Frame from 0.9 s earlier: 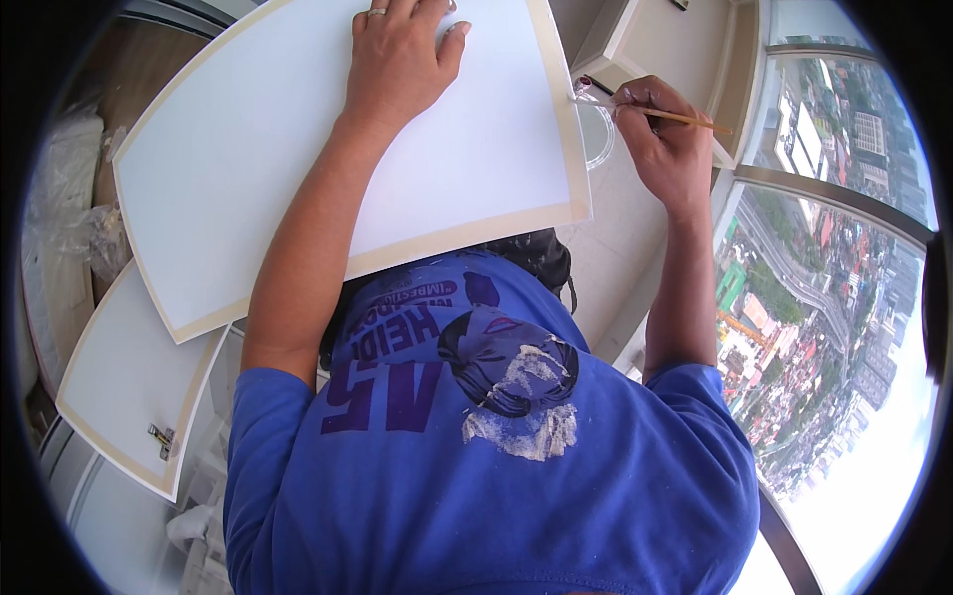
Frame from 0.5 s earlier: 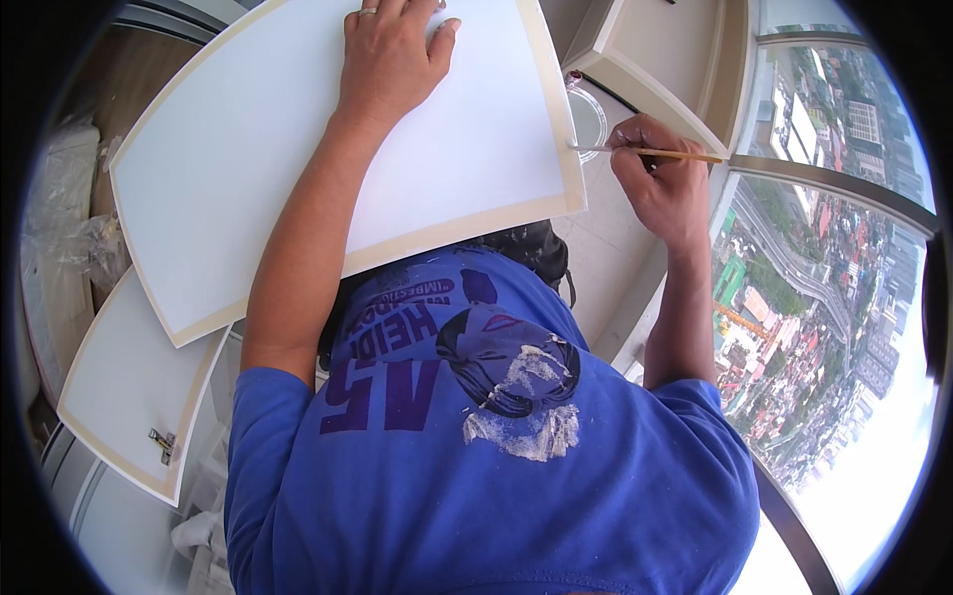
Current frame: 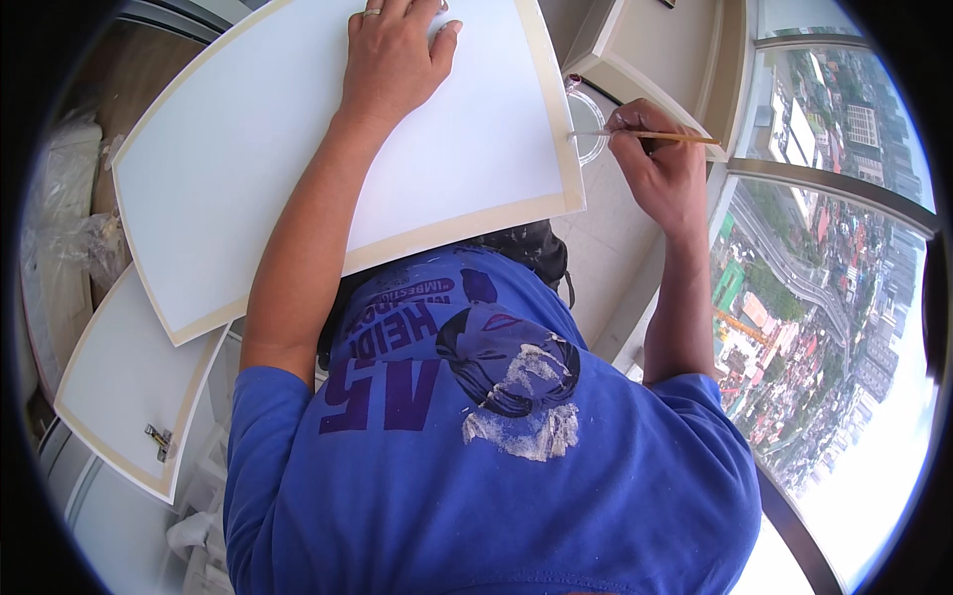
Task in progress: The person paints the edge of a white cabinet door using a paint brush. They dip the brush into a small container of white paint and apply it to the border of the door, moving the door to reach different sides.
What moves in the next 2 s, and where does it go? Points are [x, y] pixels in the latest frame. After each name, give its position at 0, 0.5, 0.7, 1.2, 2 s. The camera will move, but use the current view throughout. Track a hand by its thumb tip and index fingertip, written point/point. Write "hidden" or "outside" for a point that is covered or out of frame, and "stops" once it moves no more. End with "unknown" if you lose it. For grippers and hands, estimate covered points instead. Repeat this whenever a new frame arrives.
thin wooden paint brush: [643, 135] [644, 160] [653, 156] [642, 104] [586, 53]
large white cabinet door with taped border: [350, 149] [348, 149] [351, 147] [355, 133] [399, 114]
right hand: [620, 137]/[616, 125] [622, 161]/[618, 150] [633, 155]/[627, 145] [640, 100]/[623, 79] [602, 60]/[575, 25]

